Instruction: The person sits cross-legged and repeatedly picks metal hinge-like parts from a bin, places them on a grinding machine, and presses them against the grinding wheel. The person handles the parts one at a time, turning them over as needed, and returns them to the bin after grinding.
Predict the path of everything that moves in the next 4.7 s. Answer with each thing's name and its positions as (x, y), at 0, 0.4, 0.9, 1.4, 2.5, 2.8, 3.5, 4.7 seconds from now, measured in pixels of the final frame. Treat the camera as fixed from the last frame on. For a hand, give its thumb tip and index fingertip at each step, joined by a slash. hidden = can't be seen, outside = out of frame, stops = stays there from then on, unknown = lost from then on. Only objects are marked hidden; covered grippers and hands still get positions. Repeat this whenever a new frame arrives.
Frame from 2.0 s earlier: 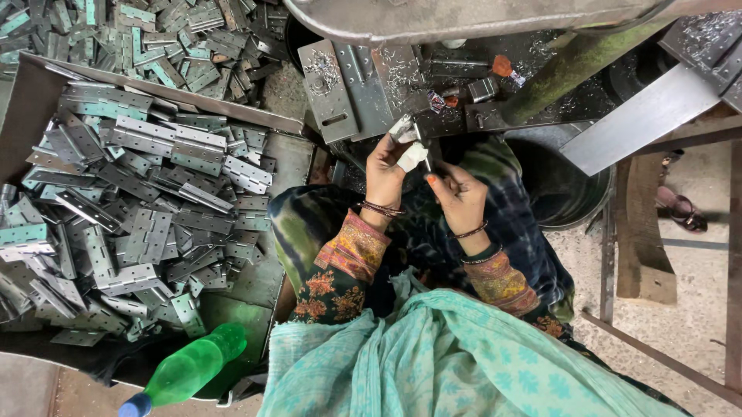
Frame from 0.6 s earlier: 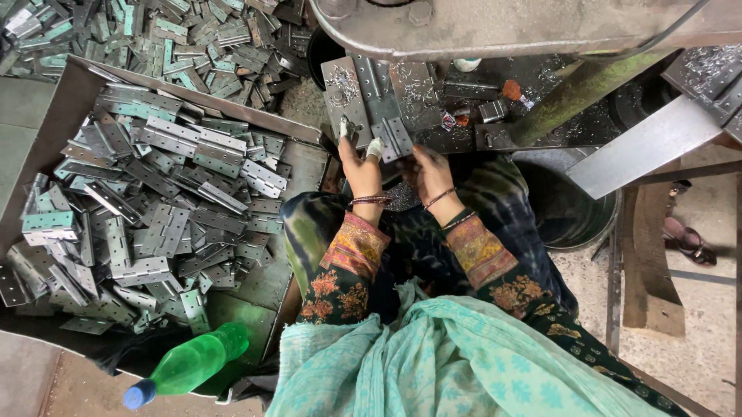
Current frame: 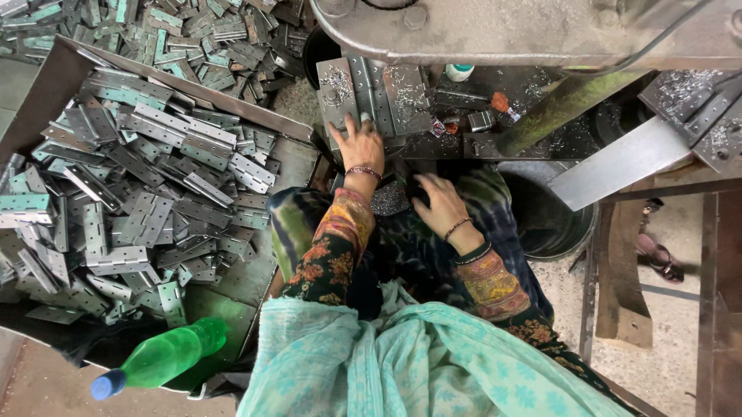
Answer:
steel hinge: (374, 111) (376, 98) (372, 91) (374, 88) (372, 80) (372, 80) (370, 77) (377, 107)
black machine lever handle: (417, 191) (424, 213) (420, 203) (423, 210) (423, 214) (424, 213) (421, 209) (421, 207)
left hand: (373, 142)/(371, 133) (374, 144)/(372, 138) (381, 134)/(375, 133) (381, 138)/(378, 135) (380, 120)/(376, 120) (376, 126)/(375, 118) (373, 121)/(371, 110) (377, 145)/(373, 138)
right hand: (415, 202)/(417, 174) (419, 226)/(429, 196) (422, 224)/(432, 195) (421, 222)/(432, 194) (418, 225)/(429, 199) (419, 224)/(429, 194) stops

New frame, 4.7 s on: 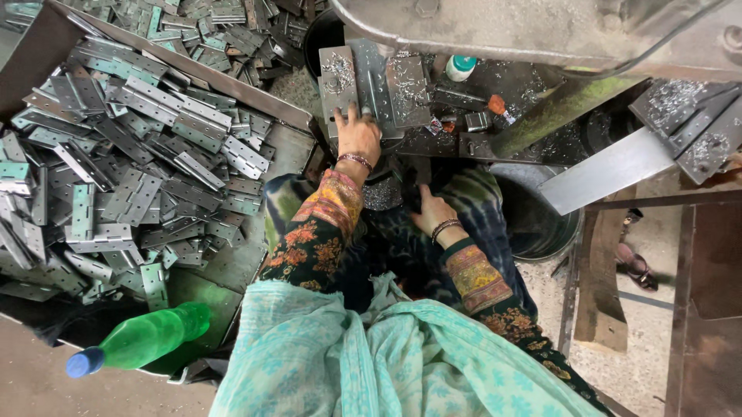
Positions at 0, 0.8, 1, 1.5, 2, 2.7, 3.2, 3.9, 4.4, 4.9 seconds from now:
steel hinge: (376, 93) (385, 106) (388, 110) (397, 111) (410, 99) (381, 98) (376, 90) (375, 77) stops
black machine lever handle: (413, 198) (415, 192) (415, 192) (421, 171) (417, 172) (410, 174) (415, 204) (417, 200) stops
left hand: (373, 132)/(369, 124) (379, 144)/(377, 131) (385, 140)/(378, 134) (370, 118)/(365, 111) (377, 105)/(369, 90) (389, 125)/(377, 117) (379, 122)/(371, 120) (379, 109)/(369, 100) (373, 114)/(369, 104) (371, 110)/(368, 103)
right hand: (413, 215)/(423, 184) (415, 210)/(426, 178) (415, 211)/(426, 179) (414, 178)/(424, 156) (426, 114)/(438, 102) (410, 180)/(412, 152) (410, 221)/(423, 193) (413, 218)/(425, 188) (414, 217)/(427, 187) (420, 217)/(432, 184)

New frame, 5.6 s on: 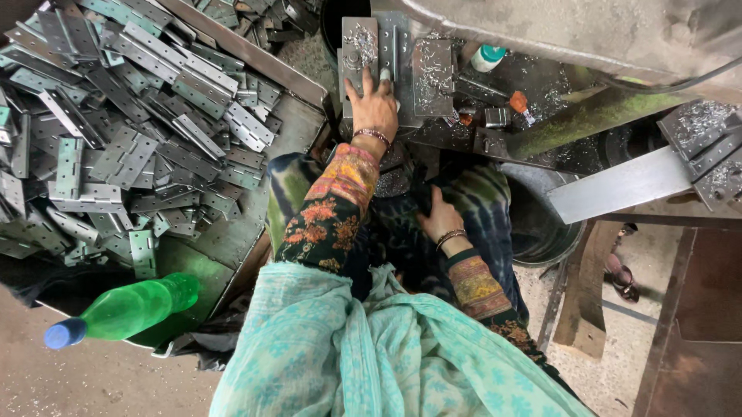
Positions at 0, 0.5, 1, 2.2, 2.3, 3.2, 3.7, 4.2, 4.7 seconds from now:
steel hinge: (394, 52) (396, 32) (395, 42) (395, 42) (395, 42) (395, 42) (395, 42) hidden hidden
steel hinge: hidden hidden hidden (256, 83) (341, 74) (407, 99) (395, 84) (400, 75) (395, 68)
left hand: (393, 99)/(388, 89) (387, 90)/(389, 75) (349, 92)/(338, 71) (274, 107)/(236, 73) (342, 108)/(327, 74) (412, 141)/(419, 123) (396, 121)/(402, 108) (395, 118)/(406, 102) (387, 100)/(390, 83)

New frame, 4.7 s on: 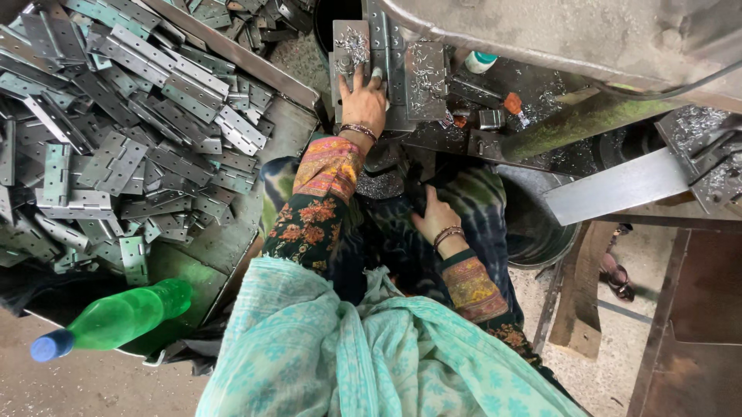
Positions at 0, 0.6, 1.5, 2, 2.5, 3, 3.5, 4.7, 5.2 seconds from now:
steel hinge: (388, 67) (389, 66) (385, 55) (387, 53) (389, 51) (385, 45) (389, 49) (399, 93) (400, 99)
left hand: (380, 99)/(383, 82) (381, 101)/(382, 87) (380, 89)/(378, 70) (384, 106)/(376, 93) (385, 99)/(380, 82) (386, 108)/(376, 94) (386, 98)/(382, 83) (385, 129)/(384, 118) (390, 121)/(388, 112)

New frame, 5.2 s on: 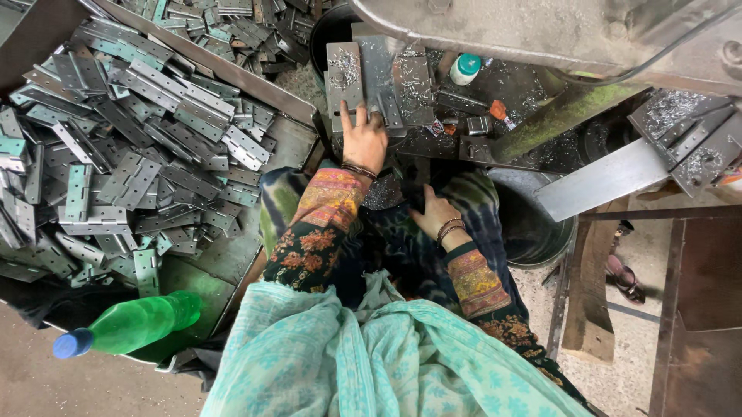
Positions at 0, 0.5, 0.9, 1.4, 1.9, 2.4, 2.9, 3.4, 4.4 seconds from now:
steel hinge: (388, 112) (421, 124) (381, 122) (378, 99) (377, 91) (377, 82) (373, 76) (373, 65) (364, 65)
black machine lever handle: (415, 197) (414, 191) (412, 185) (410, 178) (413, 211) (411, 211) (414, 206) (408, 209) (416, 205)
left hand: (381, 132)/(378, 125) (397, 119)/(394, 112) (365, 115)/(362, 99) (381, 126)/(375, 120) (377, 124)/(374, 116) (372, 114)/(372, 99) (373, 108)/(370, 102) (375, 108)/(371, 97) (354, 103)/(346, 80)
right hand: (410, 212)/(429, 185) (432, 136)/(442, 122) (398, 149)/(397, 126) (406, 187)/(413, 161) (404, 221)/(422, 196) (405, 223)/(421, 196) (412, 225)/(426, 194) (401, 219)/(419, 193) (408, 218)/(422, 189)

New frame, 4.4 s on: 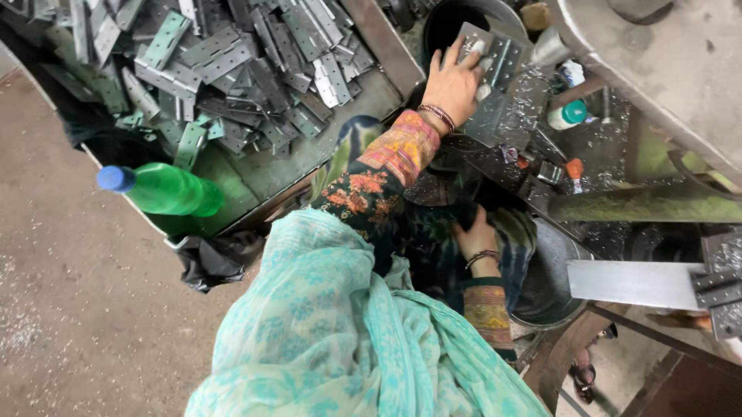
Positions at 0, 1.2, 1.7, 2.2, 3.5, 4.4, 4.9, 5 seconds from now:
steel hinge: (500, 64) (509, 50) stops
steel hinge: hidden (314, 103) (318, 113) (310, 119) (483, 100) (492, 89) (492, 80) (494, 78)
black machine lever handle: (466, 215) (472, 209) (470, 210) (469, 210) (465, 210) (454, 222) stops
left hand: (475, 94)/(479, 69) (329, 106)/(301, 94) (328, 132)/(308, 112) (318, 146)/(320, 128) (473, 140)/(471, 129) (473, 127)/(479, 110) (477, 114)/(477, 101) (477, 115)/(478, 99)
right hand: (454, 223)/(479, 204) (458, 219)/(486, 199) (458, 219)/(485, 198) (458, 220)/(485, 199) (453, 222)/(481, 203) (443, 229)/(470, 210) (437, 227)/(464, 211) (438, 224)/(464, 209)

